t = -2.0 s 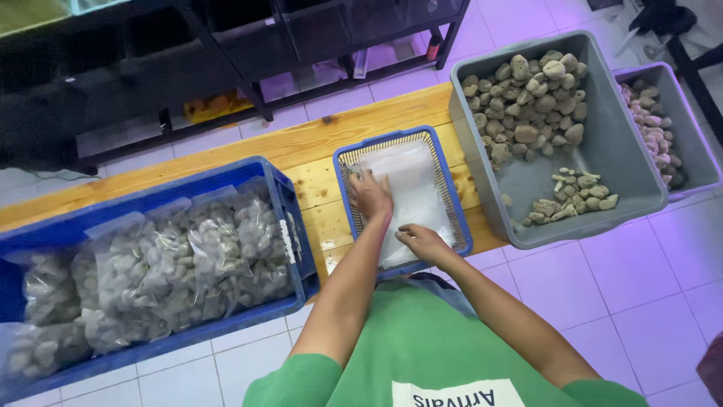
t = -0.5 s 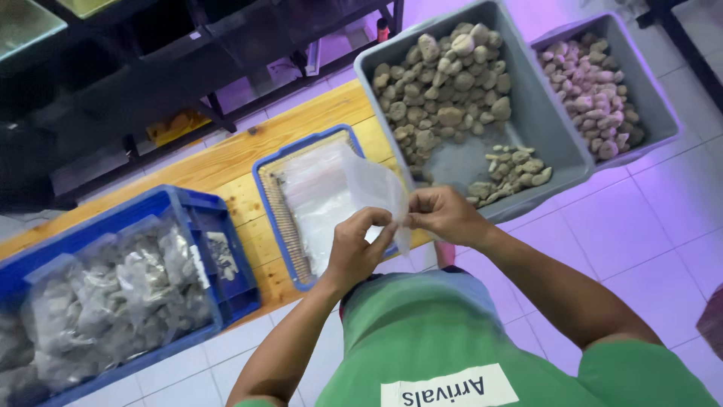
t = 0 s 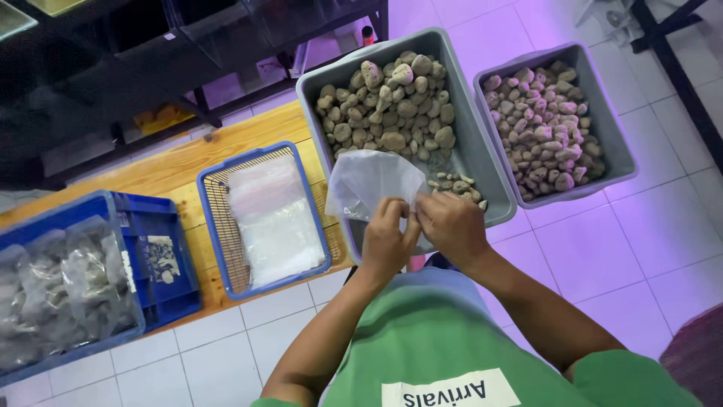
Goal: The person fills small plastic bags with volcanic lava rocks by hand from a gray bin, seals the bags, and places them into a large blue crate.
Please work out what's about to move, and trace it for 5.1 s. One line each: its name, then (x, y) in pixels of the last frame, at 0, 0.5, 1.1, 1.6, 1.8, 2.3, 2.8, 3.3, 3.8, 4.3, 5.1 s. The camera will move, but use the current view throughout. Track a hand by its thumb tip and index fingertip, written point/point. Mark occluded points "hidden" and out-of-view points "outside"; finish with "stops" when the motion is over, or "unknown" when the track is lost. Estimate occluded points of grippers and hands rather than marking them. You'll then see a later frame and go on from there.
small clear plastic bag: (373, 187) (408, 190) (405, 185) (398, 194) (400, 196) (402, 197) (399, 192) (401, 197) (400, 198) (399, 196) (380, 194)
left hand: (412, 214)/(408, 219) (443, 228)/(421, 176) (421, 195)/(380, 165) (417, 208)/(370, 173) (423, 213)/(372, 176) (422, 215)/(375, 173) (414, 206)/(372, 167) (418, 217)/(374, 172) (417, 216)/(374, 173) (417, 213)/(373, 171) (404, 209)/(347, 170)
right hand: (419, 208)/(421, 210) (425, 216)/(427, 195) (424, 154)/(416, 150) (445, 191)/(443, 188) (437, 207)/(438, 197) (440, 177)/(439, 169) (424, 153)/(424, 154) (436, 217)/(429, 204) (444, 197)/(438, 180) (427, 164)/(420, 154) (413, 219)/(426, 195)

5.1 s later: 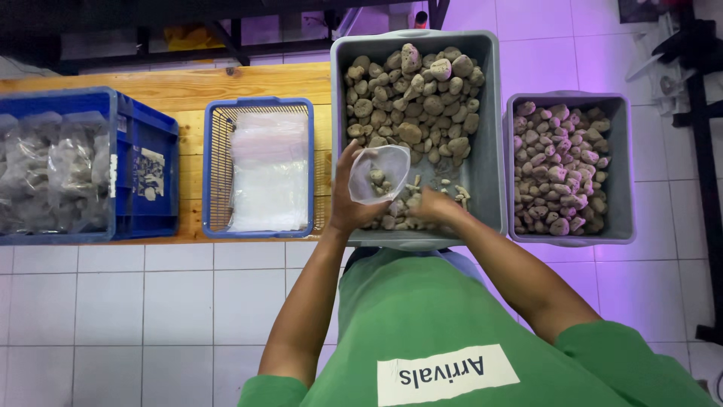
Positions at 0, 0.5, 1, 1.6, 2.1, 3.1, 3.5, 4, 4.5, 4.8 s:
small clear plastic bag: (378, 174) (361, 166) (345, 170) (366, 176) (379, 182) (384, 193) stops
left hand: (397, 197)/(353, 139) (380, 185)/(331, 129) (366, 187)/(312, 136) (381, 199)/(339, 145) (394, 204)/(356, 150) (398, 216)/(363, 159) (397, 217)/(362, 157) (393, 218)/(358, 162) stops
right hand: (404, 212)/(425, 193) (399, 224)/(379, 216) (368, 222)/(363, 221) (406, 176)/(401, 171) (389, 164)/(379, 154) (449, 157)/(445, 156) (406, 180)/(393, 154) (433, 182)/(422, 169) (407, 168)/(402, 148) (424, 140)/(426, 127)

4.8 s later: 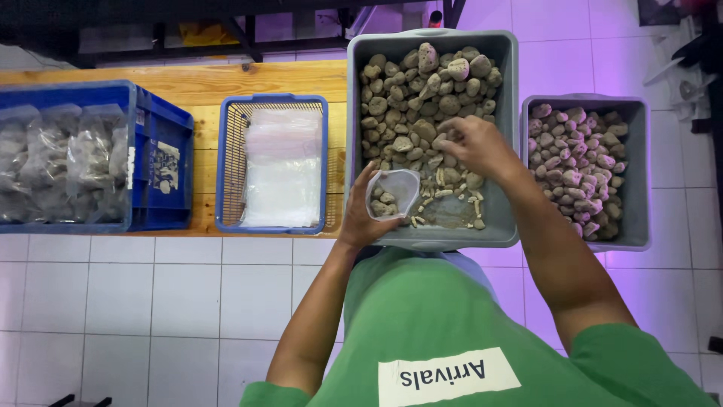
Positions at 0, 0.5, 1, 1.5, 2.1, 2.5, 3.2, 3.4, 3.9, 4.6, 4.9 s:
pale lava rock: (402, 144) (402, 144) (402, 144) (402, 144) (402, 144) (402, 144) (402, 144) (402, 144) (407, 131) (399, 202) (399, 203)
left hand: (406, 219)/(372, 163) (407, 219)/(373, 163) (407, 218)/(372, 161) (406, 219)/(371, 162) (406, 217)/(369, 161) (405, 217)/(369, 162) (405, 216)/(365, 161) (402, 216)/(361, 161) (403, 216)/(364, 161) (403, 216)/(373, 164) (403, 218)/(392, 187)
right hand: (439, 140)/(441, 127) (465, 167)/(464, 158) (415, 176)/(413, 149) (465, 184)/(467, 175) (427, 167)/(419, 156) (426, 183)/(422, 180) (398, 186)/(378, 157) (422, 130)/(419, 119) (411, 133)/(412, 126) (425, 160)/(415, 149) (422, 167)/(415, 156)

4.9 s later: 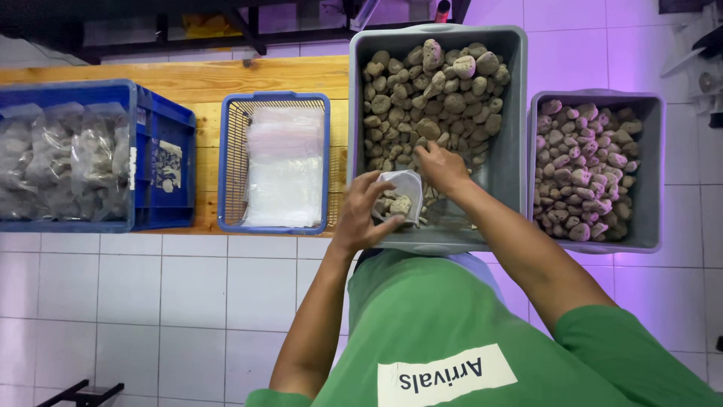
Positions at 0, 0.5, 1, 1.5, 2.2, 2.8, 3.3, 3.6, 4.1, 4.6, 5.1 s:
small clear plastic bag: (398, 198) (395, 197) (388, 207) (387, 201) (399, 198) (423, 192) (405, 199) (405, 199) (406, 190) (396, 195) (401, 192)
pale lava rock: (400, 206) (399, 205) (394, 209) (392, 210) (400, 204) (430, 199) (412, 207) (412, 206) (407, 200) (401, 201) (399, 198)
left hand: (404, 221)/(393, 190) (375, 192)/(388, 179) (377, 209)/(358, 204) (366, 197)/(359, 205) (377, 189)/(370, 196) (395, 181)/(388, 187) (383, 192)/(388, 189) (382, 194)/(400, 174) (383, 197)/(397, 173) (374, 202)/(386, 171) (378, 195)/(397, 164)
right hand: (426, 166)/(419, 155) (418, 181)/(411, 150) (421, 186)/(409, 174) (414, 189)/(414, 186) (428, 181)/(418, 158) (457, 184)/(448, 155) (458, 177)/(460, 165) (461, 182)/(465, 173) (430, 157)/(427, 148) (425, 178)/(418, 175) (415, 188)/(407, 164)

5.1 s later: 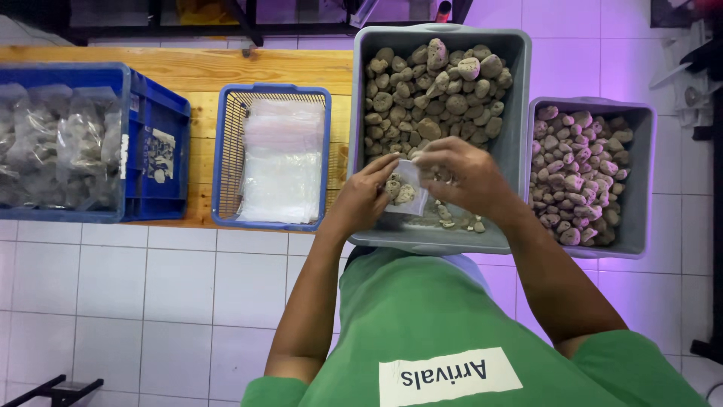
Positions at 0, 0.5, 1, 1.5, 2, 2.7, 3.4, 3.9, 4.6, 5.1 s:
small rounded lava rock: hidden (446, 153) (454, 148) (395, 185) hidden hidden hidden hidden hidden hidden
left hand: (382, 192)/(402, 160) (381, 198)/(385, 168) (372, 200)/(378, 166) (385, 196)/(396, 161) stops
right hand: (421, 185)/(414, 161) (446, 162)/(446, 143) (448, 163)/(449, 144) (448, 138)/(446, 127) (448, 173)/(455, 160) (428, 197)/(424, 180) (427, 177)/(422, 172) (437, 160)/(438, 141) (441, 209)/(439, 197) (443, 171)/(442, 160)

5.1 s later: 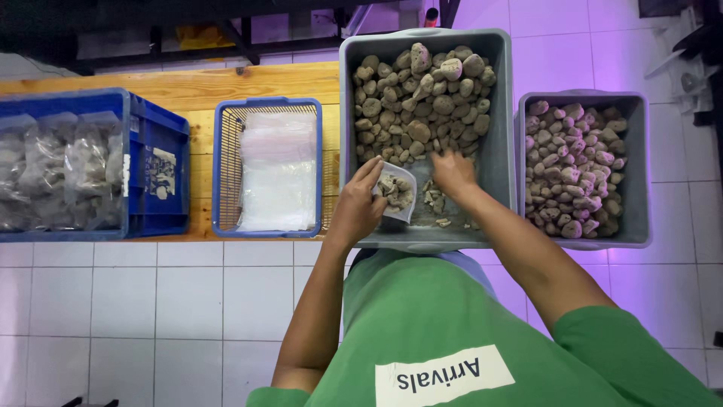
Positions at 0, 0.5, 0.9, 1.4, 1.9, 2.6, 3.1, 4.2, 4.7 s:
small clear plastic bag: (394, 191) (398, 191) (394, 187) (395, 172) (412, 177) (405, 171) (398, 183) (400, 163) (397, 162)
left hand: (375, 200)/(383, 163) (376, 200)/(386, 163) (373, 196)/(383, 159) (381, 182)/(401, 148) (388, 183)/(406, 149) (385, 181)/(398, 145) (382, 180)/(390, 165) (374, 166)/(383, 150) (372, 166)/(383, 145)
right hand: (437, 170)/(435, 159) (447, 145)/(441, 125) (431, 137)/(431, 125) (398, 189)/(394, 173) (459, 128)/(466, 103) (427, 173)/(418, 148) (420, 187)/(415, 183) (434, 108)/(448, 96) (434, 108)/(436, 103)

